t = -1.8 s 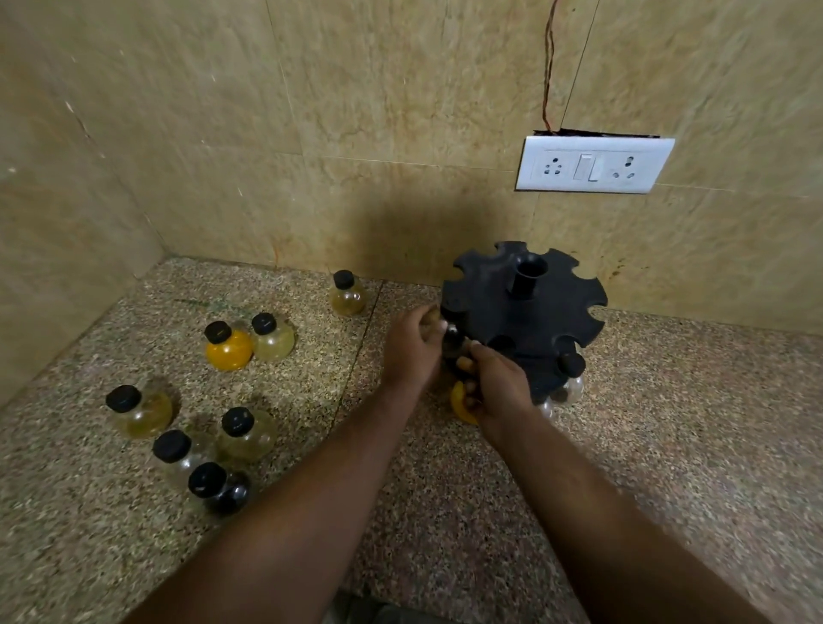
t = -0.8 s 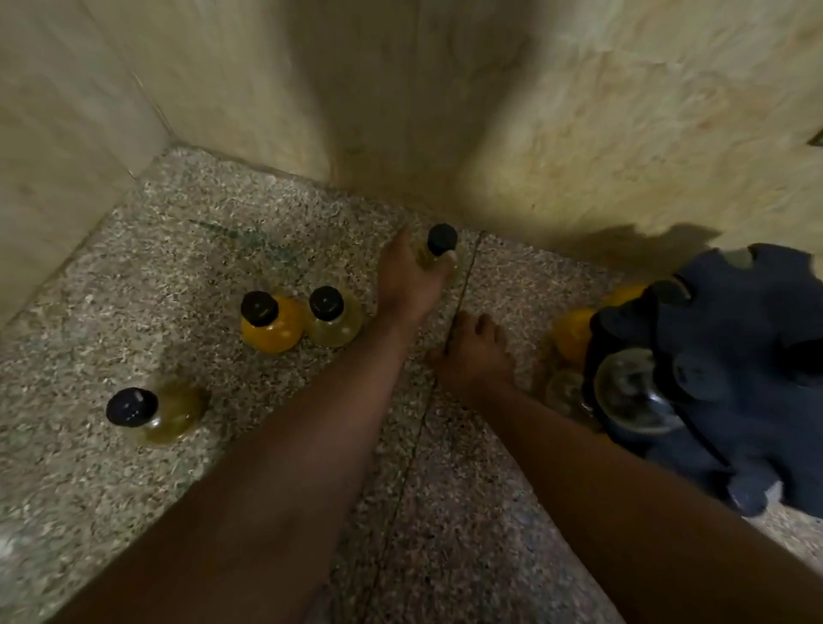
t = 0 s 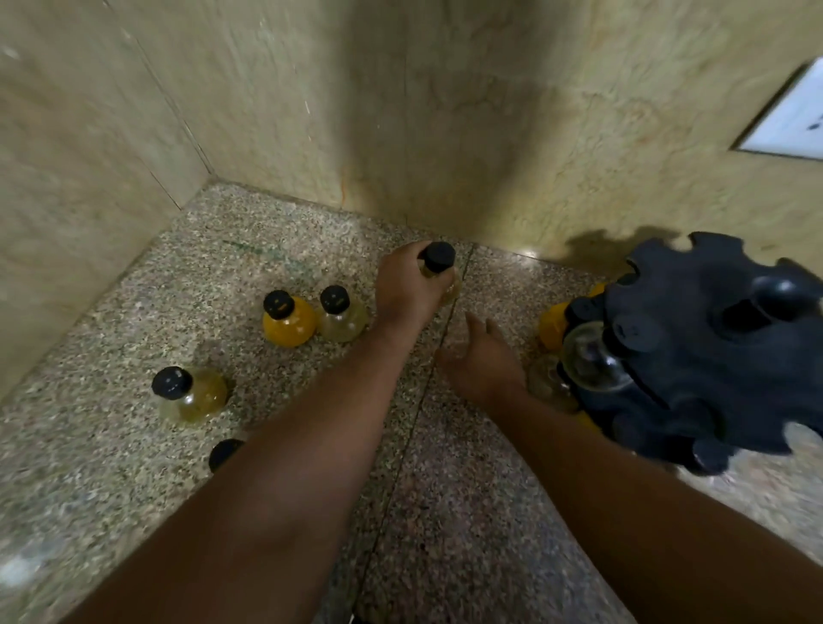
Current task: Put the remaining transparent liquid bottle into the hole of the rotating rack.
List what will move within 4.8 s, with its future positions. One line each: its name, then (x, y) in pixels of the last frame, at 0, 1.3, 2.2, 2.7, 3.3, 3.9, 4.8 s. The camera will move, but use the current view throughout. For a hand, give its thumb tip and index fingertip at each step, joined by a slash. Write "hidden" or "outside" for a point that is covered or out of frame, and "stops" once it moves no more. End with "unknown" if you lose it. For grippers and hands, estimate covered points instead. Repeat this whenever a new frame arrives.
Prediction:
black rotating rack: (720, 347) (678, 317) (678, 323) (678, 323) (678, 323) (678, 323) (711, 333)
round bottle of dull yellow liquid: (438, 273) (647, 411) (595, 344) stops
dark clear round bottle: (279, 497) (279, 497) (279, 497) (289, 498) (319, 481) (515, 426) (684, 431)
left hand: (458, 269)/(435, 246) (722, 444)/(686, 383) (504, 462)/(489, 445) (323, 539)/(267, 539) (333, 504)/(304, 480) (558, 473)/(519, 409) (763, 462)/(733, 389)
right hand: (437, 344)/(473, 309) (756, 432)/(729, 450) (567, 497)/(545, 466) (391, 551)/(401, 500) (343, 560)/(378, 473) (584, 468)/(591, 449) (797, 447)/(797, 460)

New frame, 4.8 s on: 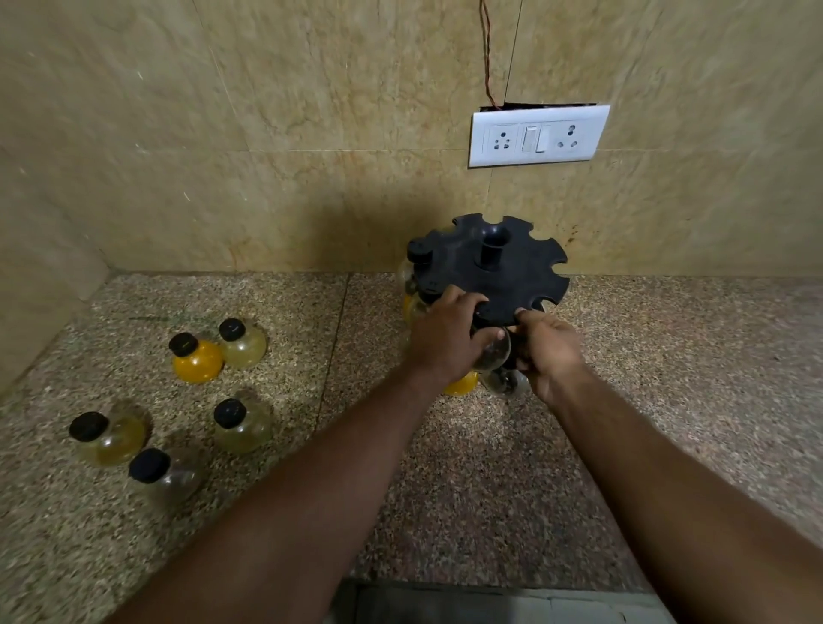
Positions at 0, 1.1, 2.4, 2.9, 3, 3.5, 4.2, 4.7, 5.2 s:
black rotating rack: (491, 277) (407, 331) (407, 331) (407, 331) (407, 331) (407, 331) (407, 331) (407, 331) (489, 274)
dark clear round bottle: (490, 342) (441, 325) stops
round bottle of pale yellow liquid: (240, 425) (240, 425) (240, 425) (157, 439) (159, 440) (221, 407) (335, 399) (475, 375) (518, 344)
left hand: (502, 327)/(481, 294) (286, 415)/(240, 413) (203, 437)/(227, 453) (176, 458)/(201, 473) (194, 461)/(210, 471) (250, 472)/(216, 456) (321, 377)/(309, 379) (490, 359)/(467, 337) (535, 328)/(511, 306)
right hand: (520, 314)/(514, 318) (330, 428)/(336, 411) (214, 428)/(189, 391) (173, 452)/(155, 409) (171, 458)/(150, 405) (210, 435)/(241, 391) (322, 436)/(351, 380) (541, 334)/(517, 348) (542, 296)/(546, 309)

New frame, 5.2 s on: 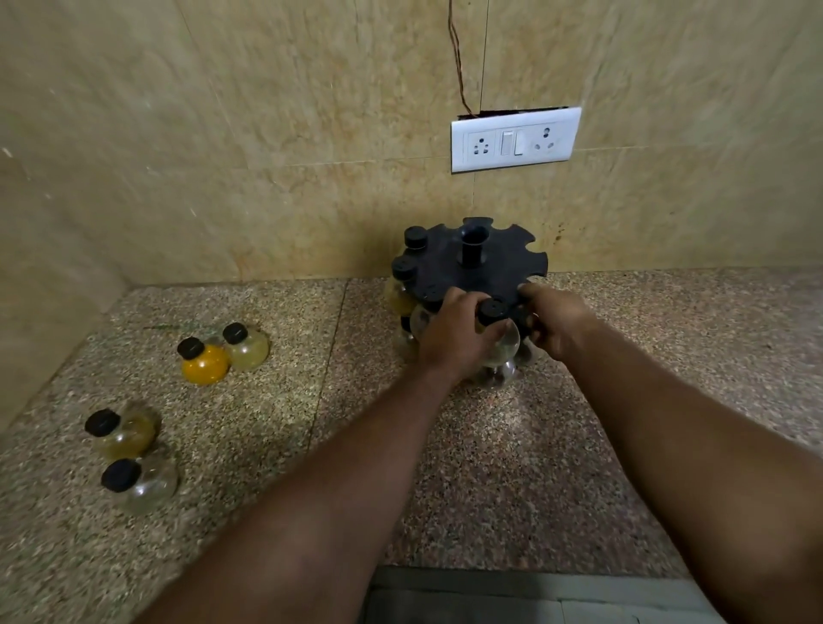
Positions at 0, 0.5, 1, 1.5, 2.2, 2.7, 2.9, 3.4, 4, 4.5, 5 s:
black rotating rack: (473, 273) (472, 273) (473, 296) (473, 296) (473, 296) (473, 296) (473, 296) (473, 296) (472, 273) (469, 275) (476, 306)
round bottle of pale yellow liquid: (498, 336) (486, 327) (418, 315) stops
clear round bottle: (141, 481) (141, 481) (141, 481) (141, 481) (126, 486) (186, 444) (245, 412) (403, 350) (489, 326) (459, 324) (410, 303)
left hand: (509, 319)/(488, 299) (488, 312)/(463, 296) (394, 341)/(361, 323) (256, 442)/(231, 439) (141, 468)/(92, 486) (198, 431)/(175, 432) (257, 404)/(235, 398) (419, 349)/(397, 333) (501, 316)/(472, 289) (465, 312)/(433, 299) (334, 355)/(314, 353)
right hand: (518, 289)/(521, 301) (507, 302)/(501, 310) (434, 339)/(430, 362) (282, 433)/(294, 419) (206, 516)/(222, 445) (230, 456)/(251, 415) (279, 411)/(301, 385) (463, 328)/(453, 354) (510, 295)/(501, 306) (495, 304)/(481, 321) (360, 369)/(363, 375)

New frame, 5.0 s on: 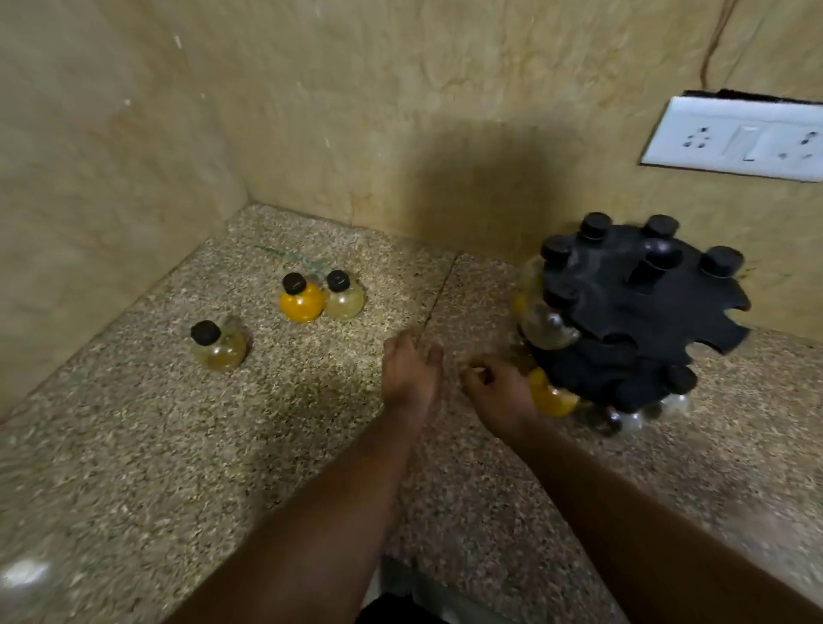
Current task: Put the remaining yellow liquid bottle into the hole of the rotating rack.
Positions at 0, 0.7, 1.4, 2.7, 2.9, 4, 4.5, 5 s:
black rotating rack: (639, 309) (639, 309) (639, 309) (617, 287) (618, 289) (612, 319) stops
round bottle of pale translucent liquid: (343, 296) (345, 293) (346, 299) (614, 372) (608, 365) (539, 300) stops
left hand: (436, 340)/(414, 329) (354, 289)/(323, 272) (358, 290)/(333, 276) (648, 372)/(621, 327) (642, 361)/(615, 318) (387, 322)/(380, 319) (286, 292)/(253, 292) (305, 286)/(286, 275)
right hand: (462, 368)/(462, 373) (350, 360)/(377, 319) (364, 351)/(389, 312) (674, 342)/(655, 351) (667, 343)/(652, 356) (426, 348)/(423, 352) (328, 337)/(341, 319) (310, 360)/(331, 315)

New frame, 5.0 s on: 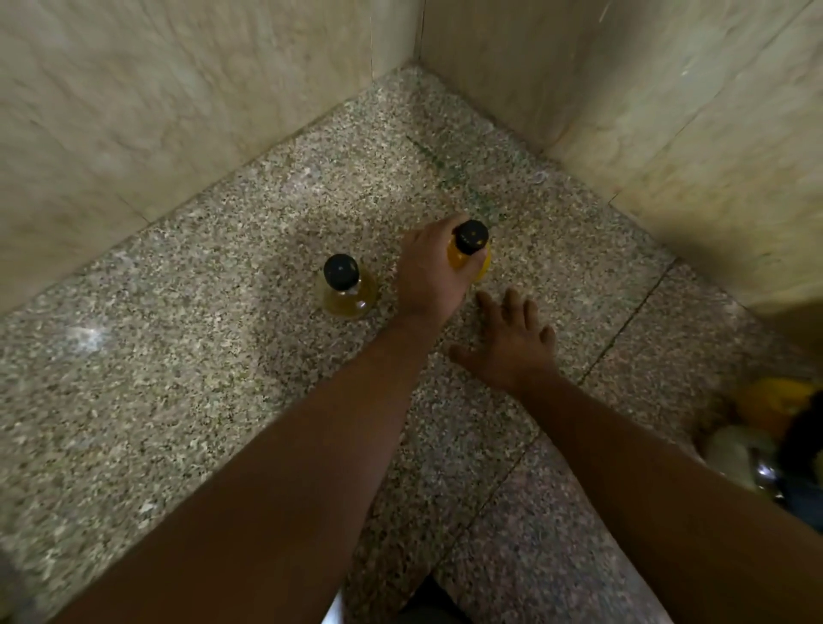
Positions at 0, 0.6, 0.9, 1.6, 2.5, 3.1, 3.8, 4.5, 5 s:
black rotating rack: (804, 470) (804, 470) (804, 470) outside outside outside stops
round bottle of orange liquid: (469, 252) (582, 333) (706, 469) outside outside outside stops
round bottle of dull yellow liquid: (347, 287) (347, 287) (347, 287) (347, 287) (347, 287) (347, 287) (347, 287) (360, 276) (548, 356)
left hand: (484, 251)/(461, 221) (625, 351)/(599, 296) (801, 529)/(759, 455) outside outside (613, 423)/(591, 384) (374, 325)/(310, 304) (385, 278)/(349, 252) (592, 384)/(563, 333)
right hand: (448, 345)/(487, 289) (600, 393)/(623, 364) (805, 545)/(794, 517) outside outside (697, 475)/(675, 479) (397, 371)/(431, 320) (407, 375)/(435, 319) (584, 430)/(624, 386)

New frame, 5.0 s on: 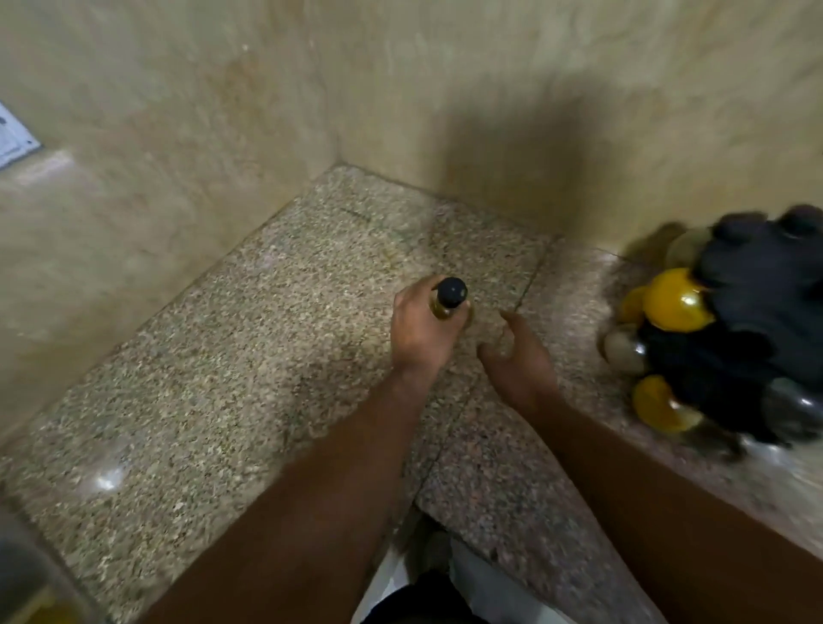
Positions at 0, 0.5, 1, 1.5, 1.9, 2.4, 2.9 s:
black rotating rack: (759, 315) (759, 315) (785, 301) (782, 297) (789, 299) stops
round bottle of dull yellow liquid: (446, 302) (651, 366) (757, 402) (797, 405) (790, 400) (808, 405) (788, 398)
left hand: (469, 304)/(444, 279) (692, 385)/(661, 340) (798, 410)/(772, 352) outside/(811, 348) (801, 402)/(788, 350) outside/(813, 345) outside/(792, 335)
right hand: (481, 341)/(505, 309) (757, 387)/(735, 383) outside outside outside outside outside

